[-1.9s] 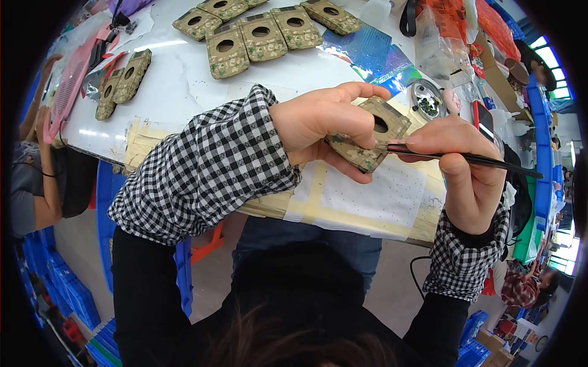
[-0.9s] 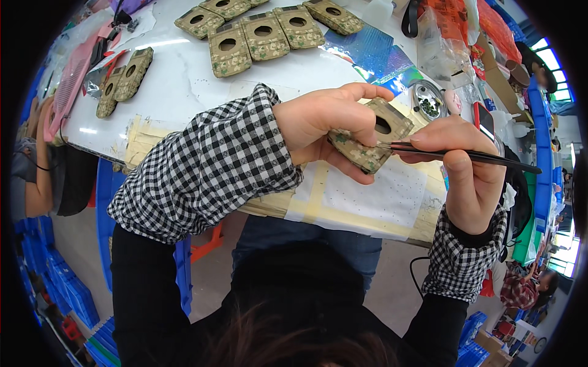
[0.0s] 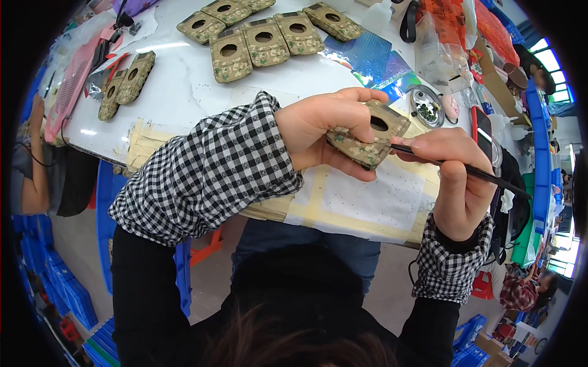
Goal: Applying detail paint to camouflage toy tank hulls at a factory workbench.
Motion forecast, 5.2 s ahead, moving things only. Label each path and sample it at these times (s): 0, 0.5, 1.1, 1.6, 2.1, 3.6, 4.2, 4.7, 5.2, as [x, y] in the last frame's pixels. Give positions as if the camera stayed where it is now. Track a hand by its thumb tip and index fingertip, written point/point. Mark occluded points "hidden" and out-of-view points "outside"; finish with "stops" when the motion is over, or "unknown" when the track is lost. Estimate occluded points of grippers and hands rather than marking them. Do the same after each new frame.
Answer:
left hand: [368, 131]/[383, 104] [368, 132]/[382, 103] [370, 133]/[382, 104] [373, 141]/[385, 104] stops
right hand: [442, 161]/[417, 147] [429, 166]/[414, 148] [432, 168]/[415, 147] [432, 170]/[416, 149] [433, 173]/[418, 150] [432, 172]/[415, 151] [445, 174]/[415, 152] [450, 175]/[417, 152] [449, 176]/[417, 152]

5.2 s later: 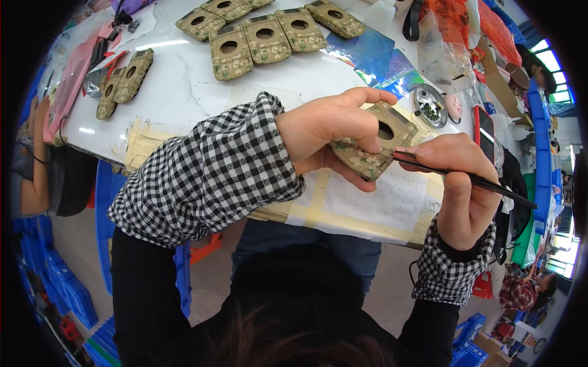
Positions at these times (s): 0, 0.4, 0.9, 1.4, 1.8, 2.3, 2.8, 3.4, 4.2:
camouflage toy tank hull: [376, 140] [376, 140] [375, 141] [376, 138] [375, 127] [368, 124] [368, 123] [374, 121] [382, 118]
black tweezers: [463, 176] [462, 178] [461, 178] [465, 175] [461, 276] hidden hidden [474, 170] [477, 190]
needle applicator with tan handle: hidden hidden hidden hidden [432, 141] [432, 141] [432, 141] [432, 141] [460, 147]
left hand: [377, 143]/[391, 104] [375, 142]/[390, 104] [373, 142]/[388, 105] [377, 137]/[388, 96] [367, 129]/[374, 72] [374, 125]/[376, 68] [370, 119]/[373, 74] [369, 138]/[363, 68] [378, 147]/[371, 59]
right hand: [457, 180]/[423, 153] [453, 180]/[422, 155] [450, 181]/[422, 156] [463, 176]/[433, 145] [473, 348]/[438, 298] outside/[432, 336] outside/[427, 359] [462, 154]/[464, 155] [456, 154]/[467, 148]

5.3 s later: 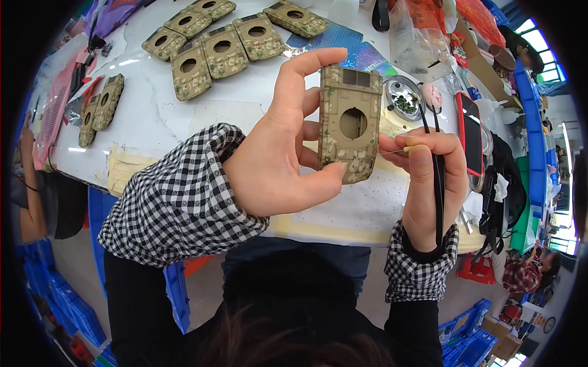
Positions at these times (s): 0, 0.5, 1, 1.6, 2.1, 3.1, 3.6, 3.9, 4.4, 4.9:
black tweezers: [437, 170] [453, 172] [440, 170] [438, 169] [437, 169] [441, 168] [438, 170] [439, 170] [440, 171] [445, 172]
needle applicator with tan handle: [404, 150] [425, 147] [410, 149] [407, 149] [405, 149] [418, 138] [408, 150] [409, 150] [410, 149] [424, 137]
right hand: [416, 146]/[410, 140] [439, 143]/[427, 139] [420, 145]/[412, 141] unknown

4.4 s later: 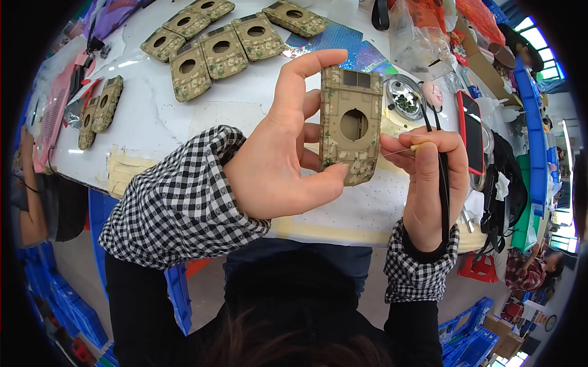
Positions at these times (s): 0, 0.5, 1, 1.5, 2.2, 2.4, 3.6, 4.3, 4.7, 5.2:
camouflage toy tank hull: [351, 126] [349, 125] [344, 120] [139, 109] [128, 103] [128, 103] [128, 103] [153, 86] [129, 119] [117, 228]
camouflage toy tank hull: [107, 103] [107, 103] [107, 103] [107, 103] [106, 98] [107, 102] [122, 99] [125, 104] [117, 132] [104, 218]
camouflage toy tank hull: [88, 124] [88, 124] [88, 124] [88, 124] [85, 123] [84, 123] [92, 158] [96, 145] hidden hidden
black tweezers: [442, 170] [447, 170] [441, 163] [453, 181] [455, 175] [454, 180] [453, 172] [453, 167] [455, 168] [461, 168]
needle applicator with tan handle: [412, 148] [425, 135] [414, 136] stops
left hand: [340, 168]/[331, 54] [340, 163]/[329, 54] [333, 111]/[326, 61] [120, 110]/[118, 87] [112, 94]/[100, 95] [74, 107]/[78, 114] [116, 73]/[107, 98] [145, 85]/[124, 88] [118, 123]/[108, 128] [112, 229]/[102, 225]
right hand: [425, 144]/[415, 139] [435, 132]/[441, 132] [424, 131]/[430, 125] [447, 138]/[444, 134] [448, 136]/[443, 134] [452, 139]/[447, 138] [449, 138]/[442, 133] [446, 132]/[440, 128] [448, 130]/[442, 126] [454, 129]/[446, 121]

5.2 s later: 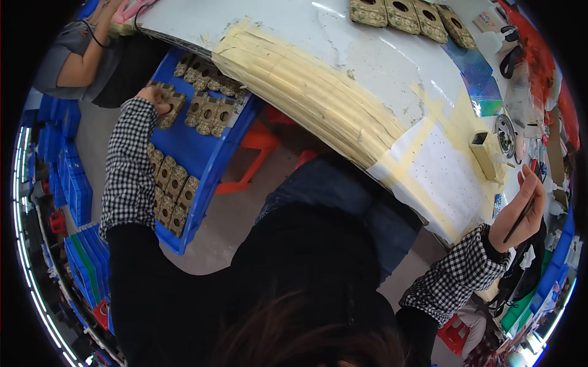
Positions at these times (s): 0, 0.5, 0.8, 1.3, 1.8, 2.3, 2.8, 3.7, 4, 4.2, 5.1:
camouflage toy tank hull: [171, 109] [180, 103] [183, 103] [180, 105] hidden hidden hidden hidden hidden hidden hidden
camouflage toy tank hull: [367, 8] [367, 8] [367, 8] [367, 8] [367, 8] [366, 4] [358, 5] [480, 78] [462, 88] [462, 106] [471, 110]
black tweezers: [524, 211] [522, 206] [522, 204] [518, 206] [519, 216] [521, 220] [522, 222] [526, 221] [521, 211] [523, 209] [512, 200]
left hand: [167, 107]/[157, 99] [179, 104]/[168, 98] [184, 103]/[174, 99] [174, 99]/[167, 92] outside [375, 29]/[357, 2] [365, 19]/outside [512, 108]/[498, 88] [484, 68]/[478, 89] [478, 83]/[473, 99] unknown
right hand: [532, 178]/[527, 171] [529, 175]/[524, 167] [529, 174]/[524, 167] [527, 174]/[522, 169] [529, 187]/[524, 183] [525, 189]/[522, 185] [527, 193]/[525, 188] [534, 187]/[531, 183] [524, 181]/[522, 178] [525, 185]/[523, 181] [506, 174]/[515, 168]

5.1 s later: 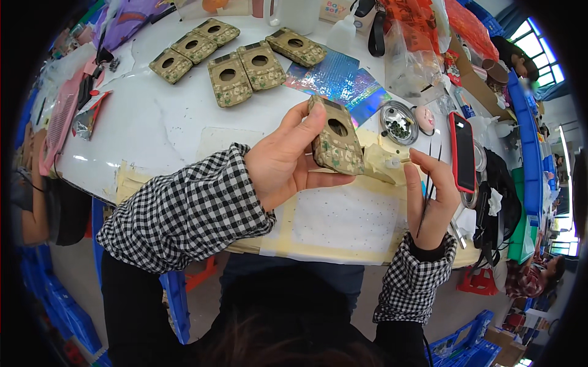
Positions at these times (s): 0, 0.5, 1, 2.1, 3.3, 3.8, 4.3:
camouflage toy tank hull: [331, 139] [337, 138] [344, 150] [347, 154] [340, 142] stops
black tweezers: [429, 188] [429, 188] [442, 192] [423, 193] [388, 254] [365, 247] [361, 246]
needle applicator with tan handle: [404, 161] [406, 161] [407, 173] [391, 169] [400, 166] stops
right hand: [410, 166]/[418, 155] [409, 162]/[417, 159] [411, 174]/[416, 162] [397, 166]/[395, 162] [359, 250]/[375, 219] [329, 247]/[336, 233] [326, 247]/[332, 237]

